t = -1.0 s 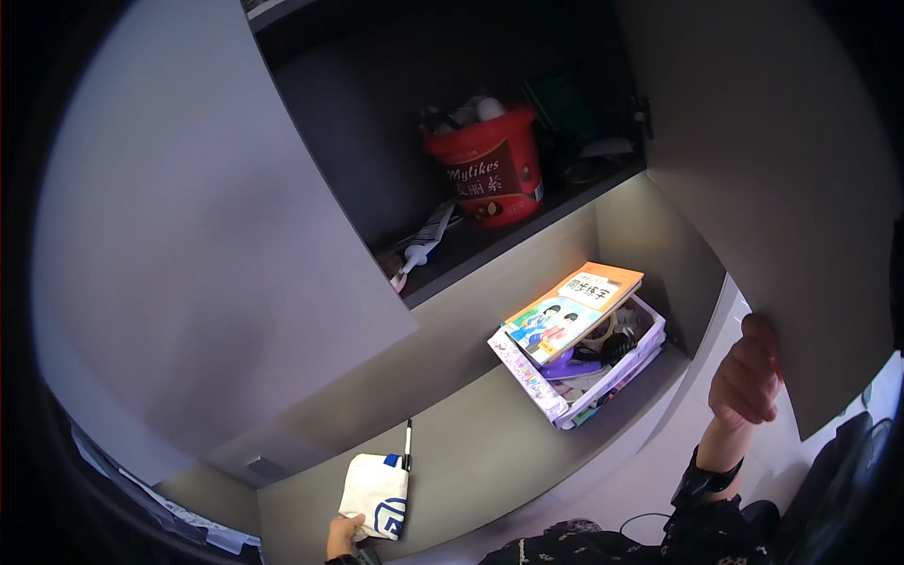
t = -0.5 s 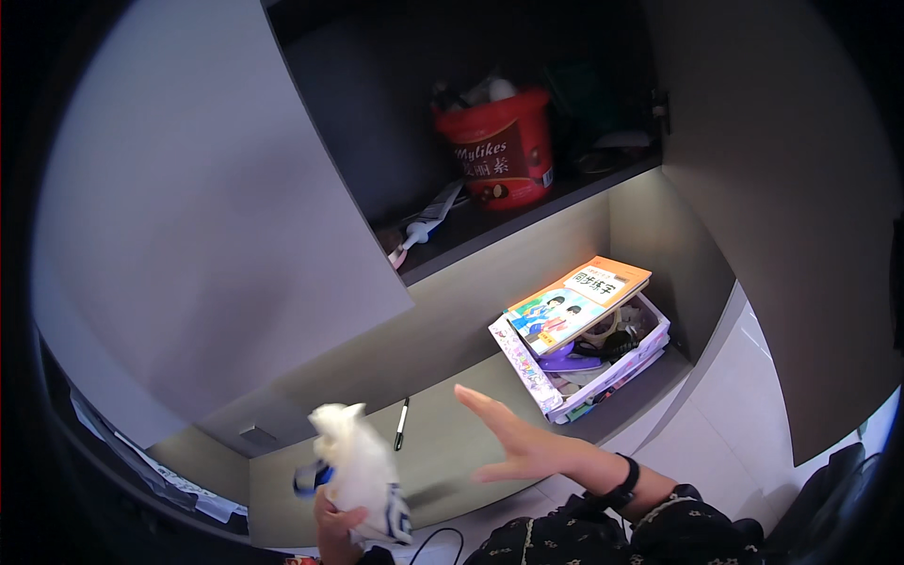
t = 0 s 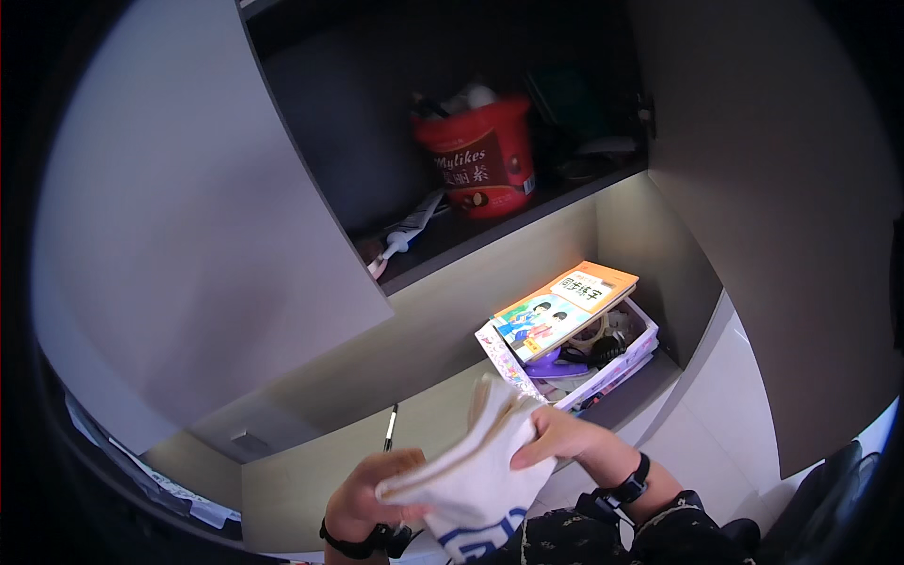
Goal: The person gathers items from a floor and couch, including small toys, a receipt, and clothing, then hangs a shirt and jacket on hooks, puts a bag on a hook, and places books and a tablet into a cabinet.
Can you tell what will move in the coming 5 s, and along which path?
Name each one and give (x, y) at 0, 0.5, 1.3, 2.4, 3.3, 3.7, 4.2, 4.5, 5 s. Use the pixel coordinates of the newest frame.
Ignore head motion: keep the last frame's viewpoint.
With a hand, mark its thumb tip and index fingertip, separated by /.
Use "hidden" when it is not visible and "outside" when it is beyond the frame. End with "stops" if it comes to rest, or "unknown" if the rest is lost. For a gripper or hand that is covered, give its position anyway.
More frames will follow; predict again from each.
white cloth tote bag with blue logo: (473, 480) (473, 407) (501, 403) (475, 439) (336, 138) hidden hidden hidden hidden
grey cabinet door: (774, 219) (774, 219) (774, 219) (774, 219) (774, 219) (774, 219) (786, 90) (784, 65) (589, 71)
small whitish strip of scrap: hidden hidden hidden (366, 441) (380, 475) (382, 470) (372, 486) (350, 502) (318, 522)
left hand: (425, 508)/(432, 476) (498, 483)/(514, 470) (476, 427)/(465, 415) (359, 403)/(363, 388) (384, 444)/(386, 439) (393, 449)/(394, 442) (368, 445)/(373, 442) (349, 454)/(355, 453) (301, 485)/(306, 488)
right hand: (514, 465)/(488, 441) (545, 394)/(503, 364) (542, 406)/(545, 379) (537, 420)/(526, 400) (324, 161)/(342, 147) (369, 185)/(380, 165) (750, 384)/(781, 350) (784, 421)/(800, 386) (553, 381)/(602, 344)

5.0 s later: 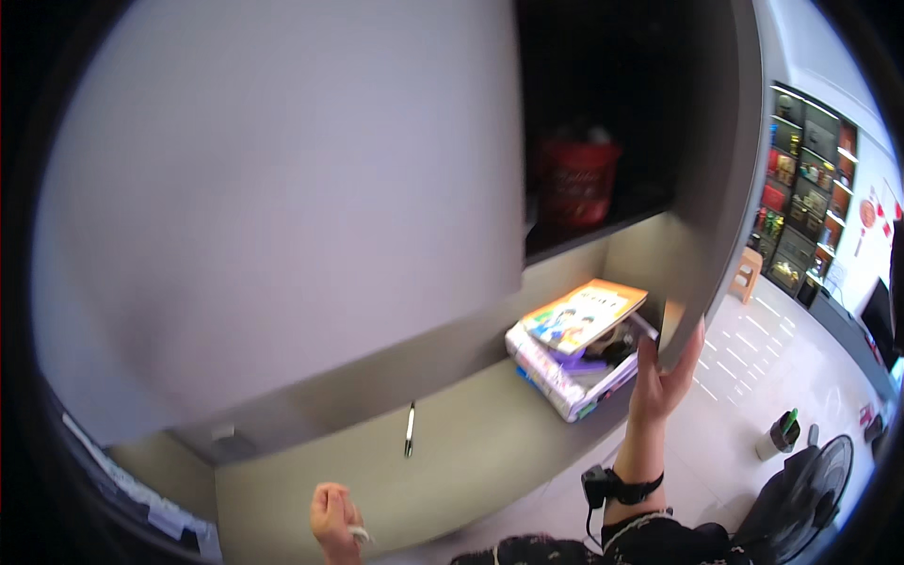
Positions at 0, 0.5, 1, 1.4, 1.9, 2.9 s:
grey cabinet door: (718, 155) (599, 201) (595, 244) stops
black and white pen: (410, 429) (410, 429) (414, 425) (549, 397) (596, 362) hidden
left hand: (333, 490)/(341, 493) (341, 487)/(349, 488) (415, 450)/(401, 449) (533, 417)/(523, 414) (581, 380)/(570, 368) (497, 522)/(519, 516)
right hand: (654, 341)/(695, 308) (557, 315)/(562, 265) (598, 358)/(595, 328) (632, 435)/(628, 420) (638, 443)/(632, 433) (506, 512)/(496, 500)

